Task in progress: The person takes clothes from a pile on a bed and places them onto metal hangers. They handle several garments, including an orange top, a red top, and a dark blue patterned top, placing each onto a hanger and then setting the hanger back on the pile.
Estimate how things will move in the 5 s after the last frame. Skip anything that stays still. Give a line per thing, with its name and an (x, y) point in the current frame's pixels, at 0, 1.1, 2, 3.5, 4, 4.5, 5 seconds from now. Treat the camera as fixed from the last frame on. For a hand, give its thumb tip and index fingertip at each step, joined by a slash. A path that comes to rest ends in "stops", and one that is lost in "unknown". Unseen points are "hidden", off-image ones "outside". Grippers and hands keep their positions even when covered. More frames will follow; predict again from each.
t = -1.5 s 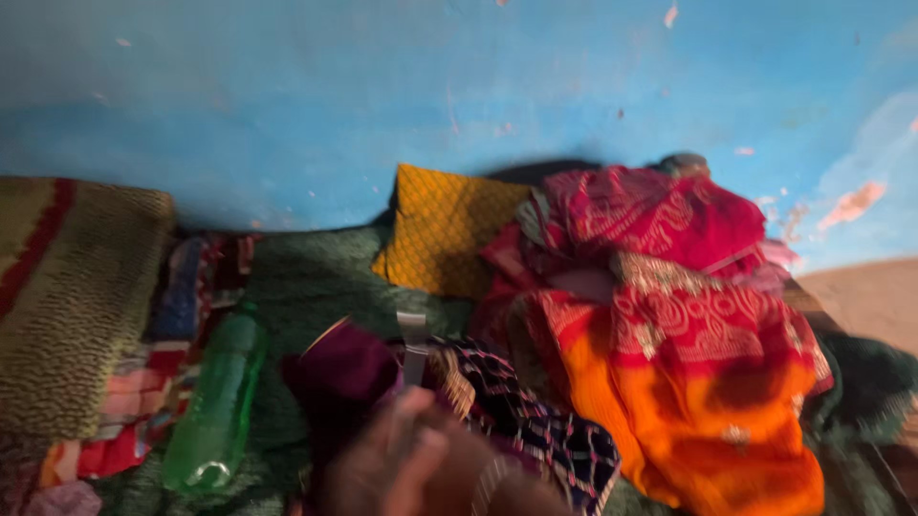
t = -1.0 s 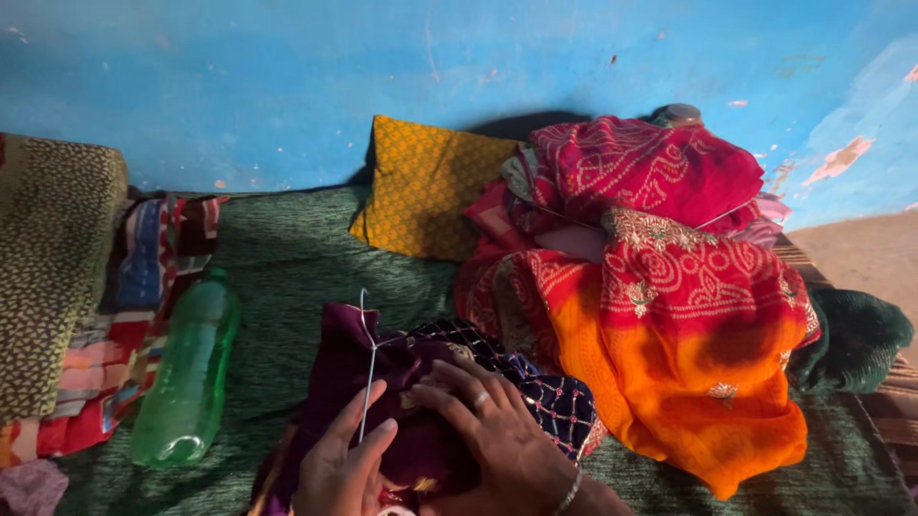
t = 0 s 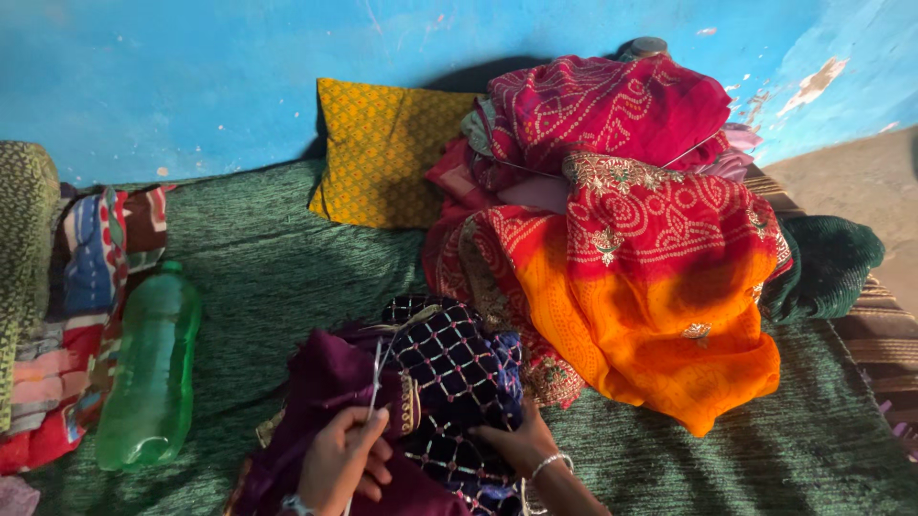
metal wire hanger: (372, 409) (267, 243) hidden hidden hidden hidden hidden
purple garment with gold embroidery: (344, 430) (360, 323) hidden hidden (251, 137) outside (74, 123)
dark blue checked top: (456, 387) (486, 284) hidden (681, 494) stops
left hand: (387, 405)/(383, 426) (260, 255)/(261, 283) unknown
right hand: (473, 434)/(504, 411) (496, 353)/(503, 329) (540, 116)/outside (434, 227)/(379, 295) (458, 194)/(480, 259) (450, 220)/(380, 287) (448, 232)/(424, 270)

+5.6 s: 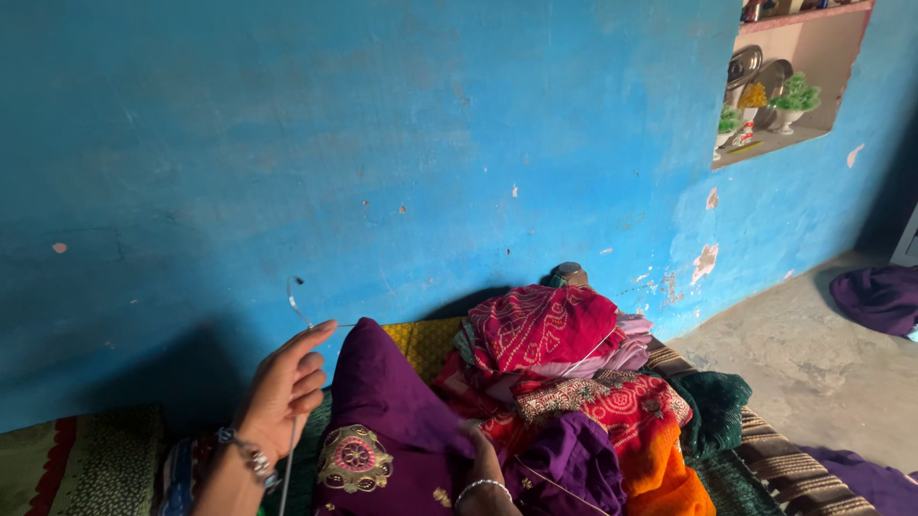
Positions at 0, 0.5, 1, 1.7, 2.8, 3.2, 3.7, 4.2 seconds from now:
metal wire hanger: (301, 401) (279, 416) (300, 452) outside (288, 387) (312, 428) (338, 439) (354, 379)
purple garment with gold embroidery: (384, 437) (377, 449) (391, 427) (368, 413) (378, 467) (381, 484) (405, 503) (417, 475)
left hand: (326, 329)/(309, 347) (305, 339)/(286, 359) (292, 362)/(313, 348) (346, 390)/(361, 388) (299, 308)/(272, 323) (359, 327)/(369, 327) (352, 370)/(359, 356) (318, 449)/(317, 458)
right hand: (456, 437)/(448, 444) (426, 400)/(419, 423) (351, 304)/(379, 318) (321, 237)/(356, 239) (474, 417)/(477, 418) (387, 308)/(350, 353) (328, 316)/(325, 347) (291, 294)/(310, 307)

